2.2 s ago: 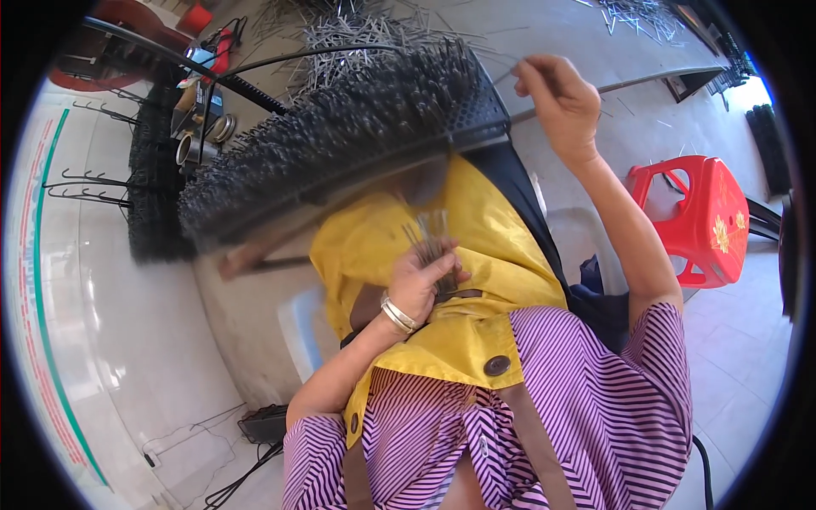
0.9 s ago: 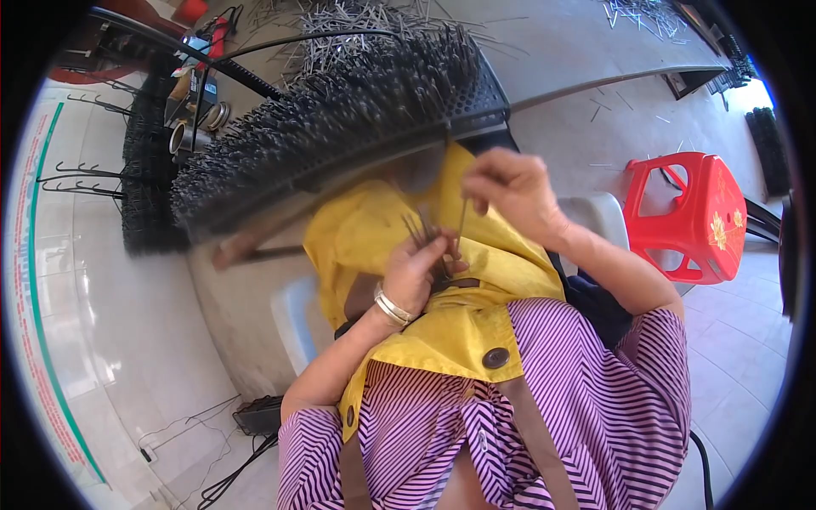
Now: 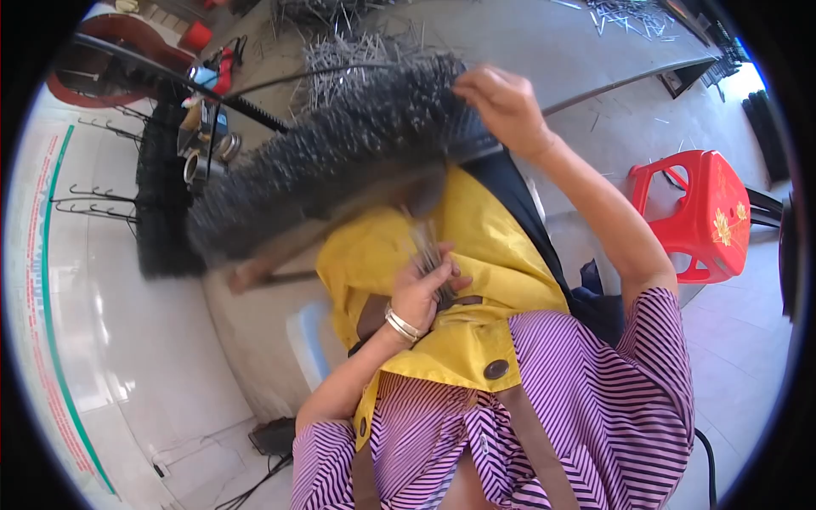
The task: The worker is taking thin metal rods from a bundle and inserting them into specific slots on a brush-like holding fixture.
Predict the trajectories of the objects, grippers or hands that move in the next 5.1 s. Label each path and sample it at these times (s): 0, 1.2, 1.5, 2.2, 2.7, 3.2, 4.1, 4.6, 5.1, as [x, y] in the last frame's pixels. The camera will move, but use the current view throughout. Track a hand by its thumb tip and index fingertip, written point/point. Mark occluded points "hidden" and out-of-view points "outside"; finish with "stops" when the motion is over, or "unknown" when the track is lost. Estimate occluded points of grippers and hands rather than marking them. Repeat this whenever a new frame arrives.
bundle of thin metal rods: [430, 256] [421, 257] [428, 255] [431, 265] [431, 263] [413, 261] [427, 258] [435, 258] [434, 264]
thin metal rod: hidden hidden hidden hidden hidden [452, 267] [488, 91] hidden hidden
left hand: [448, 265]/[452, 249] [436, 261]/[440, 250] [441, 261]/[441, 253] [444, 264]/[448, 258] [443, 267]/[449, 261] [432, 256]/[436, 253] [439, 264]/[443, 256] stops
right hand: [468, 91]/[463, 83] [449, 106]/[453, 103] [459, 95]/[460, 90] [453, 228]/[450, 231] [452, 244]/[451, 234] [456, 234]/[455, 236] [506, 73]/[500, 67] [479, 86]/[478, 80] [459, 234]/[457, 225]

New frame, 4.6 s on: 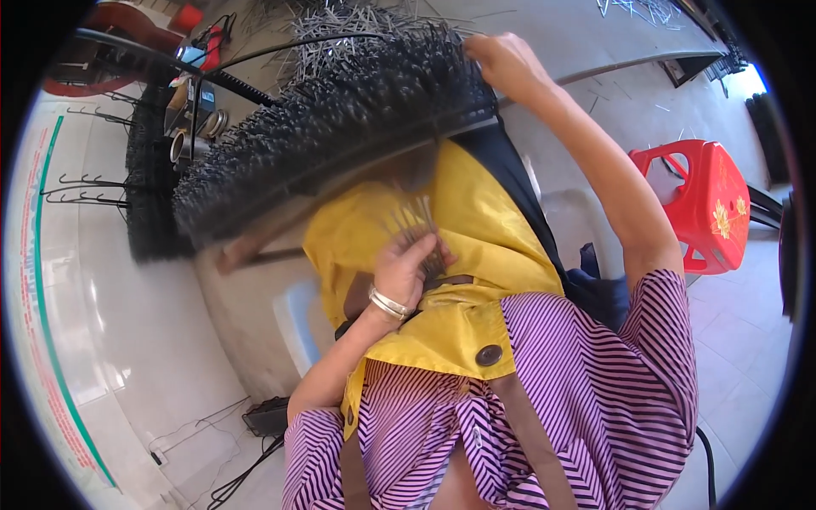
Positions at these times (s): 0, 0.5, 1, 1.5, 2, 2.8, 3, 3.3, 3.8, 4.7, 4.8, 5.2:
thin metal rod: hidden hidden hidden hidden hidden [478, 67] [455, 62] [452, 46] hidden hidden hidden hidden
right hand: [468, 57]/[467, 51] [446, 209]/[443, 199] [505, 41]/[497, 32] [474, 66]/[469, 59] [442, 207]/[443, 193] [493, 46]/[488, 36] [470, 48]/[466, 43] [461, 42]/[461, 35] [475, 89]/[478, 82] [496, 54]/[493, 41] [483, 51]/[479, 37] [454, 57]/[443, 44]

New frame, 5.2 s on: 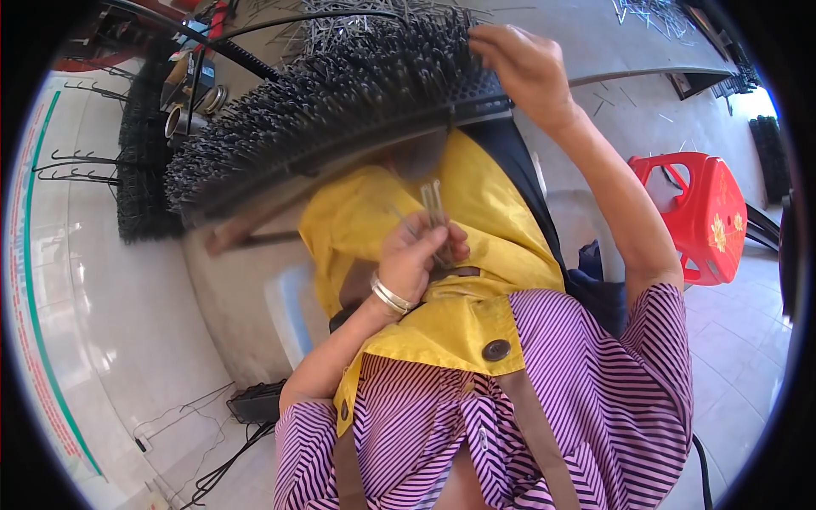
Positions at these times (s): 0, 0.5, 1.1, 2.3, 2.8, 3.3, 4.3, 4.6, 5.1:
bundle of thin metal rods: [436, 221] [446, 228] [444, 228] [431, 211] [432, 207] [436, 206] [427, 198] [432, 204] [436, 206]
thin metal rod: hidden hidden hidden hidden hidden hidden [517, 68] [499, 57] hidden
right hand: [483, 45]/[474, 30] [467, 62]/[463, 56] [479, 80]/[473, 73] [512, 53]/[511, 43] [455, 63]/[458, 60] [442, 60]/[454, 59] [537, 57]/[531, 52] [518, 45]/[510, 36] [481, 54]/[484, 52]

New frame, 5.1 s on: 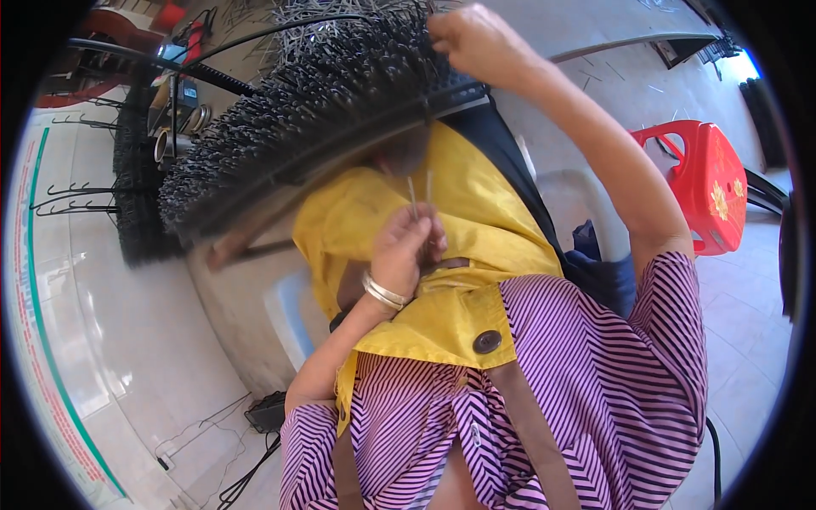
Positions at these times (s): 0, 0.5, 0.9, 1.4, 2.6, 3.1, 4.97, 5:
thin metal rod: hidden hidden [437, 192] [464, 51] hidden hidden hidden hidden
thin metal rod: hidden hidden [413, 196] [415, 197] [420, 196] [463, 129] hidden hidden
left hand: [426, 220]/[432, 212] [423, 218]/[431, 209] [425, 216]/[435, 204] [420, 215]/[438, 205] [426, 219]/[444, 223] [430, 221]/[445, 212] [387, 227]/[397, 226] [387, 229]/[397, 228]
right hand: [447, 43]/[450, 41] [460, 77]/[454, 59] [443, 152]/[441, 148] [479, 38]/[474, 28] [430, 163]/[427, 144] [481, 100]/[475, 97] [405, 43]/[392, 11] [406, 46]/[392, 15]

